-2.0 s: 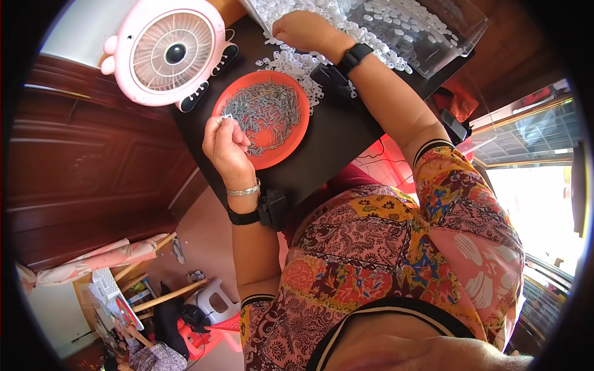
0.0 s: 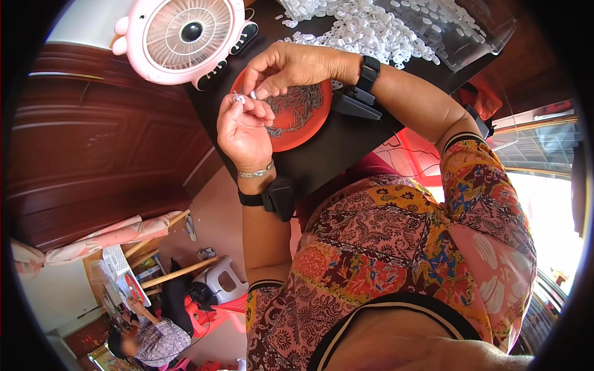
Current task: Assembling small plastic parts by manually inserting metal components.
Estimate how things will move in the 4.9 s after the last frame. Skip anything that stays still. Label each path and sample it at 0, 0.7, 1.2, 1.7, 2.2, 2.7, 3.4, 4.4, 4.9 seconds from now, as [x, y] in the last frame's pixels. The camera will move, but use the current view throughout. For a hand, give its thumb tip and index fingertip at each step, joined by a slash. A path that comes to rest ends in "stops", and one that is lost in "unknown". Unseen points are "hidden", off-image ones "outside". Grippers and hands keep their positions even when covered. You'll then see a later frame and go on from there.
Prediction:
white plastic base with metal pin: [239, 98] [255, 94] [256, 95] [255, 95] [257, 94] [249, 93] [253, 93] [254, 100] [251, 101]
white oval plastic cap: [253, 95] [255, 81] [254, 83] [253, 85] [252, 91] [247, 88] [251, 90] [253, 99] [250, 99]
left hand: [233, 99]/[246, 104] [252, 97]/[259, 106] [254, 97]/[259, 106] [252, 98]/[260, 105] [254, 97]/[263, 107] [249, 97]/[260, 102] [246, 97]/[258, 94] [238, 100]/[254, 104] [235, 101]/[252, 115]
right hand: [257, 97]/[249, 97] [253, 76]/[250, 78] [251, 79]/[249, 80] [252, 82]/[249, 82] [253, 88]/[251, 87] [257, 99]/[245, 91] [262, 105]/[250, 94] [258, 114]/[250, 101] [256, 113]/[249, 100]

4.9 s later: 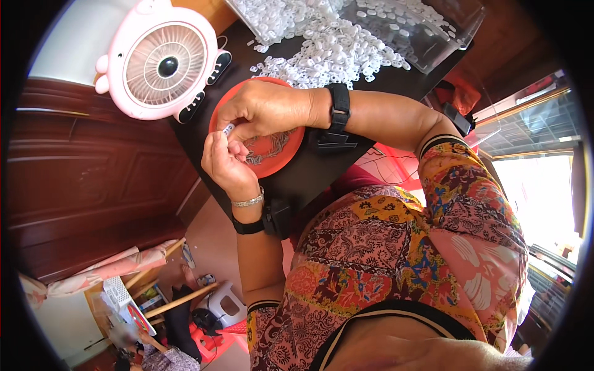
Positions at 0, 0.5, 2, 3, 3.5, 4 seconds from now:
small white plastic base: hidden hidden hidden [258, 118] [256, 127] [243, 124]
left hand: [214, 133]/[231, 144] [213, 130]/[231, 132] [227, 128]/[244, 132] [257, 121]/[264, 126] [244, 124]/[262, 124] [234, 123]/[248, 123]
right hand: [234, 142]/[227, 130] outside [297, 74]/[295, 69] [267, 121]/[265, 115] [260, 125]/[253, 123] [252, 128]/[243, 118]

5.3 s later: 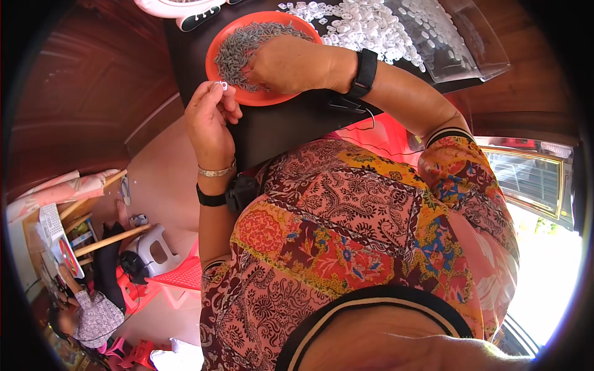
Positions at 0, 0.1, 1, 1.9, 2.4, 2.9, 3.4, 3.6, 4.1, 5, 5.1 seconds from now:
small white plastic base: [223, 85] [223, 85] [255, 75] [265, 78] [267, 80] [264, 78] [248, 77] [242, 78] [252, 73] stops
thin metal pin: hidden hidden [268, 52] [264, 71] [265, 75] [265, 74] [249, 71] [243, 72] [252, 66] [248, 70] [250, 70]
white oval plastic cap: hidden hidden hidden hidden hidden hidden hidden hidden [266, 56] [250, 62] [250, 61]
left hand: [215, 85]/[232, 90] [215, 85]/[231, 90] [251, 75]/[266, 83] [263, 76]/[271, 89] [265, 79]/[269, 95] [262, 80]/[268, 93] [245, 78]/[256, 85] [239, 78]/[252, 86] [247, 73]/[259, 84] [243, 77]/[252, 90] [244, 77]/[253, 90]
right hand: [269, 80]/[266, 78] [270, 82]/[267, 78] [278, 48]/[270, 49] [269, 70]/[274, 75] [270, 72]/[277, 75] [273, 66]/[281, 63] [322, 37]/[324, 33] [319, 34]/[320, 30] [272, 55]/[257, 52] [256, 57]/[248, 58] [256, 58]/[247, 59]

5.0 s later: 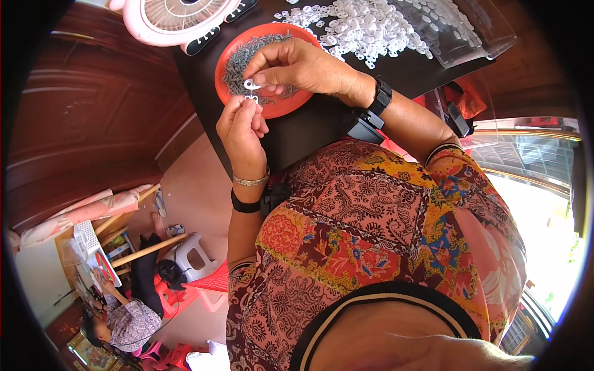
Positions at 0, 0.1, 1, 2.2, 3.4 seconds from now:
white oval plastic cap: [251, 84] [251, 84] [252, 92] [256, 99] hidden
right hand: [256, 80]/[249, 81] [256, 81]/[249, 82] [257, 91]/[250, 89] [263, 119]/[249, 99] outside

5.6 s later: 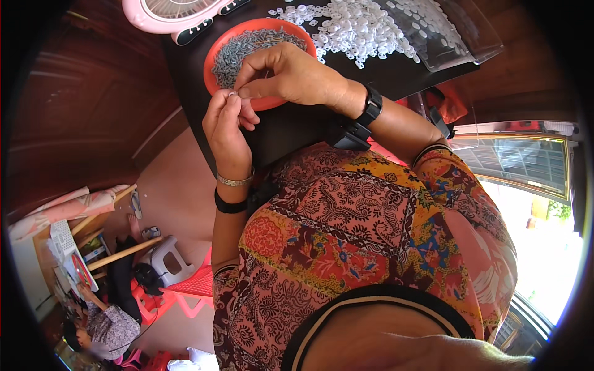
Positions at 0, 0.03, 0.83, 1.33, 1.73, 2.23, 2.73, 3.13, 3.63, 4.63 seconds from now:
small white plastic base: [232, 94] [231, 95] [231, 99] [241, 95] [257, 87] [244, 77] [228, 86] [240, 80] [249, 80] [252, 84]
left hand: [231, 94]/[243, 100] [231, 95]/[243, 101] [229, 100]/[239, 105] [239, 96]/[249, 104] [254, 88]/[259, 89] [242, 80]/[252, 82] [224, 86]/[237, 90] [238, 82]/[248, 84] [247, 81]/[256, 87] [251, 85]/[256, 96]
right hand: [244, 90]/[241, 88] [245, 91]/[241, 89] [263, 84]/[257, 80] [253, 62]/[252, 67] [251, 64]/[263, 72] [252, 75]/[258, 82] [247, 64]/[249, 72] [247, 64]/[254, 73] [247, 68]/[253, 75] [251, 64]/[255, 73]

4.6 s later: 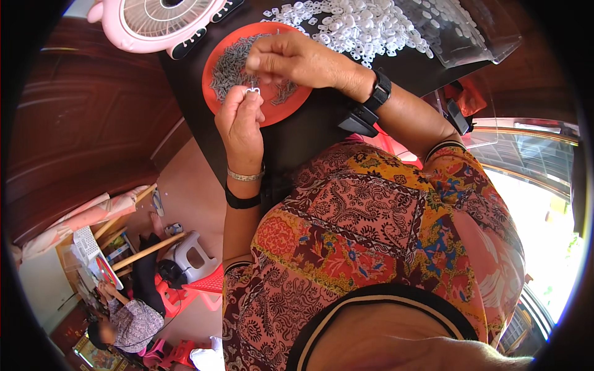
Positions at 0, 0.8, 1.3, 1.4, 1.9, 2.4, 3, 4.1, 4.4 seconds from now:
white oval plastic cap: hidden hidden hidden hidden [251, 66] [249, 78] [246, 86] [251, 91] [254, 93]
left hand: [252, 93]/[260, 103] [249, 93]/[256, 103] [249, 90]/[257, 100] [248, 92]/[257, 99] [247, 90]/[258, 98] [247, 94]/[255, 103] [243, 93]/[257, 89] [235, 93]/[252, 104] [237, 94]/[255, 102]
right hand: [250, 71]/[256, 78] [264, 52]/[268, 48] [319, 34]/[325, 29] [312, 31]/[315, 26] [251, 59]/[242, 63] [247, 74]/[241, 76] [258, 98]/[242, 87] [253, 111]/[244, 92] [255, 110]/[250, 93]

